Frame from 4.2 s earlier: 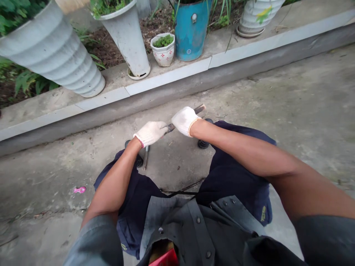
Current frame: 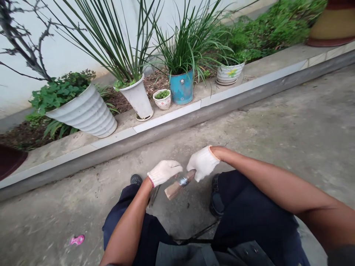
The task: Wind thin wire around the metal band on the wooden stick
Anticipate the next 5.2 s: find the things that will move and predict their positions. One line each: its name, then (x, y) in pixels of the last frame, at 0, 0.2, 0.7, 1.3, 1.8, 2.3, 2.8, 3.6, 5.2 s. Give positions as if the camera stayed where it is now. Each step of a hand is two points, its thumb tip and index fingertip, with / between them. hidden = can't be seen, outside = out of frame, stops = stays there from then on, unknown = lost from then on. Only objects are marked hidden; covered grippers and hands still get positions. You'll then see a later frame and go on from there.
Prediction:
wooden stick with metal band: hidden (179, 158) (188, 155) (178, 149) (193, 161) (182, 161) (185, 154) (177, 144) (186, 177)
thin wire: (181, 175) hidden hidden hidden hidden hidden hidden (176, 152) (181, 171)
left hand: (181, 169)/(179, 176) (181, 163)/(179, 172) (179, 164)/(178, 170) (181, 162)/(180, 171) (178, 165)/(178, 172) (178, 163)/(176, 170) (181, 168)/(181, 174) (177, 160)/(178, 167) (177, 168)/(176, 174)

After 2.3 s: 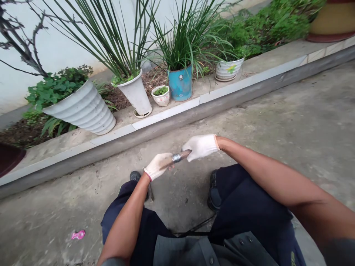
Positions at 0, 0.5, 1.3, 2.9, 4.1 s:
wooden stick with metal band: (180, 156) (184, 150) (176, 139) (184, 172) (187, 173)
thin wire: hidden hidden (174, 148) (179, 167) (183, 169)
left hand: (176, 158)/(174, 166) (179, 163)/(179, 169) (175, 155)/(176, 162) (175, 163)/(174, 169) (179, 167)/(177, 171)
right hand: (189, 161)/(190, 158) (191, 153)/(189, 152) (181, 147)/(184, 146) (197, 172)/(195, 171) (200, 173)/(198, 170)

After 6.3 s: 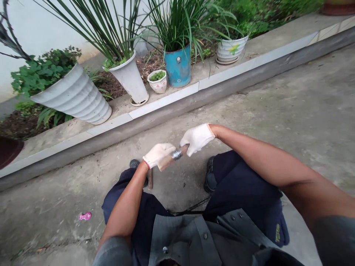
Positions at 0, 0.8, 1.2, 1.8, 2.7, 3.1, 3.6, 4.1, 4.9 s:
wooden stick with metal band: (179, 153) (185, 149) (174, 138) (186, 154) (186, 152) (177, 142) (183, 135) (181, 153) (184, 152)
right hand: (190, 157)/(190, 155) (192, 152)/(190, 151) (181, 144)/(183, 143) (195, 154)/(192, 153) (194, 151)/(192, 151) (187, 148)/(188, 146) (188, 136)/(187, 136) (193, 155)/(193, 153) (191, 152)/(190, 152)

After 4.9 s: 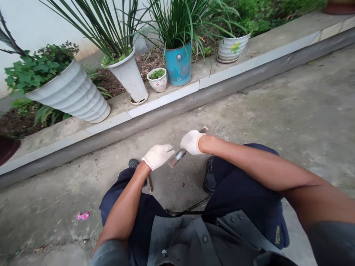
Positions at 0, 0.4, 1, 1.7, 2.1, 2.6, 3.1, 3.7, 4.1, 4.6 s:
wooden stick with metal band: (184, 151) (174, 136) (182, 143) (174, 126) (184, 148) (172, 131) (182, 138) (179, 148) (173, 130) (180, 122)
left hand: (173, 151)/(171, 156) (173, 146)/(171, 154) (173, 148)/(170, 155) (176, 145)/(176, 152) (174, 150)/(172, 157) (173, 143)/(173, 151) (174, 146)/(173, 154) (172, 142)/(173, 148) (170, 139)/(173, 144) (176, 146)/(178, 151)
right hand: (191, 152)/(189, 151) (181, 144)/(183, 143) (189, 143)/(188, 144) (179, 132)/(181, 131) (192, 148)/(191, 148) (181, 142)/(182, 141) (189, 138)/(187, 139) (189, 149)/(188, 147) (180, 135)/(181, 132) (186, 126)/(185, 125)

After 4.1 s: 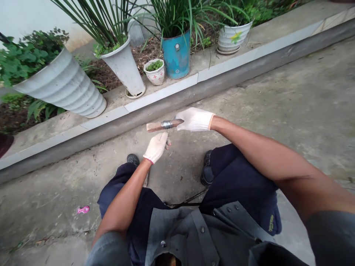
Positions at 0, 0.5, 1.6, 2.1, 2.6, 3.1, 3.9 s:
wooden stick with metal band: (171, 123) (178, 116) (178, 124) (175, 143) (179, 123) (177, 139) (184, 149)
thin wire: (169, 132) (174, 129) hidden hidden hidden hidden (178, 148)
left hand: (168, 133)/(171, 138) (174, 140)/(176, 145) (173, 143)/(171, 151) (169, 138)/(165, 148) (172, 141)/(173, 146) (170, 139)/(168, 147) (174, 146)/(173, 151)
right hand: (178, 128)/(179, 126) (184, 120)/(183, 119) (185, 125)/(184, 125) (188, 144)/(186, 143) (187, 125)/(185, 124) (189, 141)/(186, 140) (196, 147)/(194, 147)

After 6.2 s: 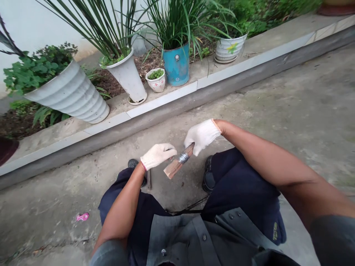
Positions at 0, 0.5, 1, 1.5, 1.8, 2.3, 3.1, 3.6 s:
wooden stick with metal band: (184, 157) (177, 127) (179, 155) (176, 122) (183, 145) (172, 127) (182, 157) (179, 124)
thin wire: (179, 155) (173, 137) (172, 136) (172, 134) (171, 135) (168, 136) (172, 136) (174, 136)
left hand: (176, 152)/(174, 157) (172, 146)/(173, 153) (172, 147)/(170, 153) (173, 145)/(175, 151) (169, 145)/(168, 154) (171, 142)/(170, 151) (173, 148)/(171, 156) (174, 147)/(174, 156)
right hand: (197, 156)/(195, 154) (183, 127)/(182, 128) (193, 153)/(191, 152) (182, 125)/(181, 124) (191, 146)/(189, 145) (180, 133)/(180, 132) (196, 155)/(193, 154) (186, 127)/(185, 126)

